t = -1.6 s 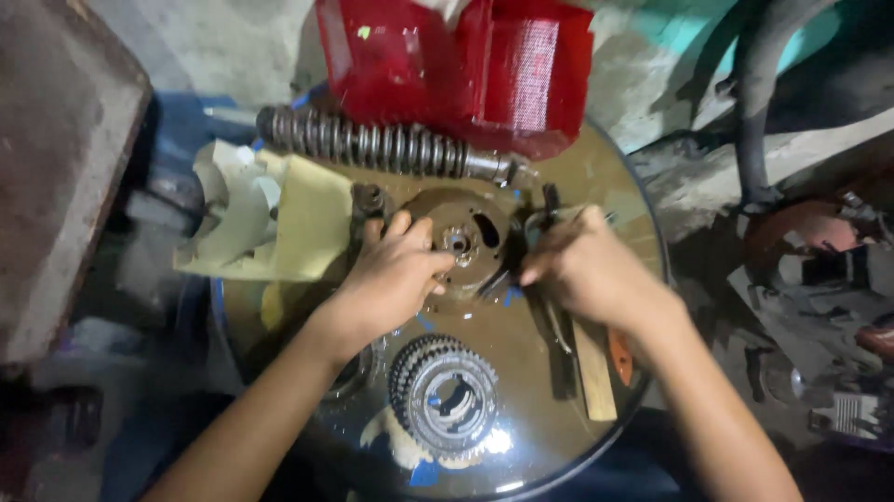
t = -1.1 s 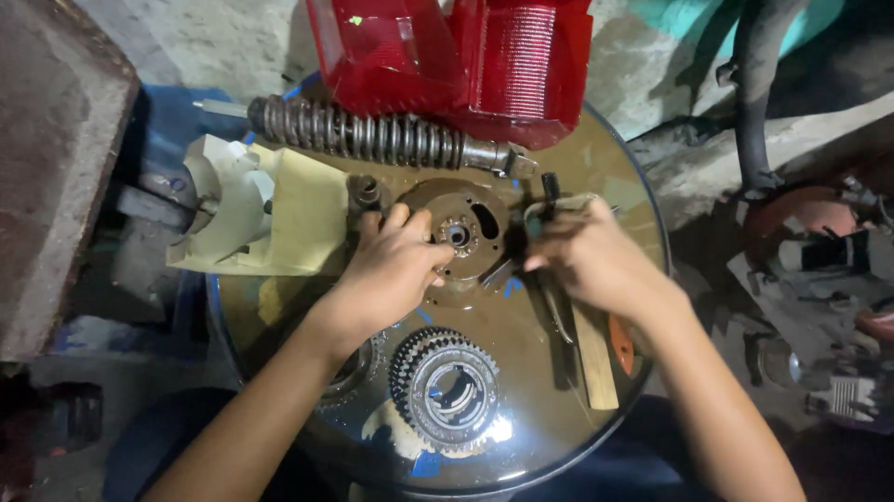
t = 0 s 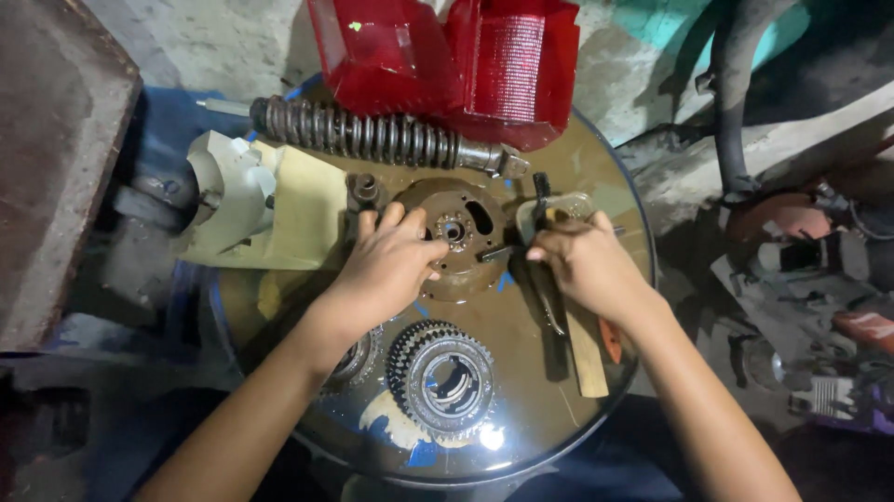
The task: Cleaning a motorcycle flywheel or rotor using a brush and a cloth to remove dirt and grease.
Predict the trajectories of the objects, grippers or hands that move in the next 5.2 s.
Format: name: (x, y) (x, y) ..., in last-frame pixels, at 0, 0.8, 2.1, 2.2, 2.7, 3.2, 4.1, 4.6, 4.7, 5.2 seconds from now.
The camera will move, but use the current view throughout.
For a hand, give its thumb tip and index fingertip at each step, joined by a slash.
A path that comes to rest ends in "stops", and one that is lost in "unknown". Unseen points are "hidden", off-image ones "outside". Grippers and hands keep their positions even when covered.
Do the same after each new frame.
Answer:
black wire brush: (542, 243) (519, 278) (519, 281) (500, 288) (546, 264) (546, 322) (539, 297) (537, 285) (527, 304) (531, 272)
right hand: (532, 261)/(534, 255) (505, 305)/(506, 295) (528, 306)/(521, 287) (498, 303)/(491, 294) (541, 278)/(539, 271) (555, 336)/(560, 333) (536, 314)/(537, 307) (535, 296)/(536, 287) (534, 319)/(537, 321) (521, 288)/(518, 279)

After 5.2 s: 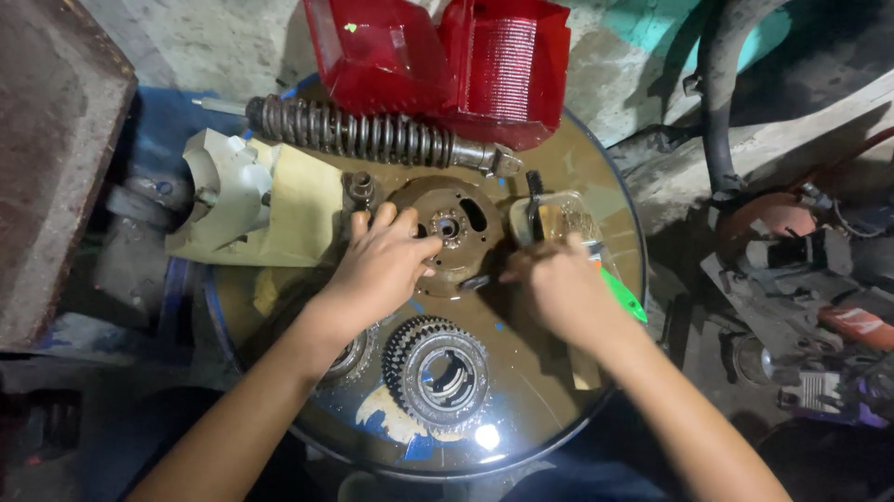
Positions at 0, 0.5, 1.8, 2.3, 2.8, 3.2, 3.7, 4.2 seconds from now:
black wire brush: (525, 269) (533, 260) (518, 283) (512, 281) (523, 282) (518, 289) (524, 278) (478, 307)
right hand: (516, 285)/(513, 276) (527, 273)/(524, 277) (531, 302)/(529, 303) (522, 307)/(523, 305) (535, 311)/(539, 306) (528, 313)/(531, 314) (540, 304)/(542, 299) (485, 326)/(484, 321)

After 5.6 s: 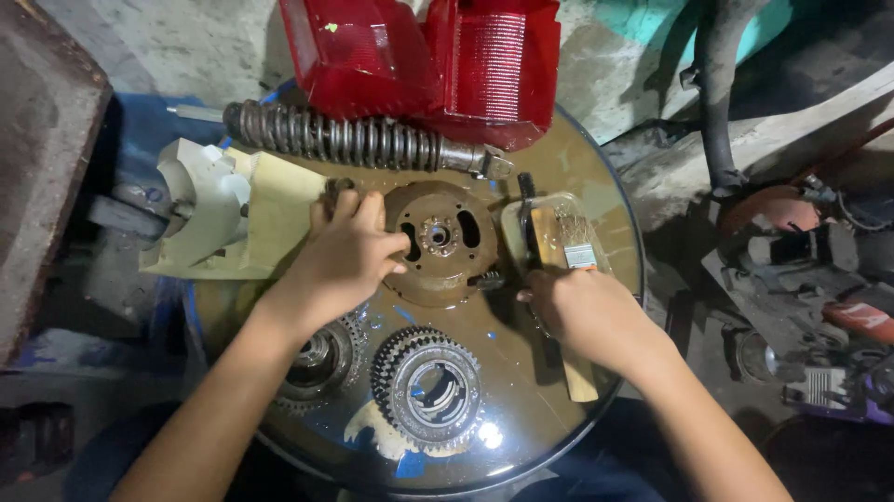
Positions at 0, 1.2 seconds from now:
left hand: (398, 262)/(401, 260) (411, 279)/(407, 265)
right hand: (537, 304)/(542, 300) (545, 291)/(550, 279)

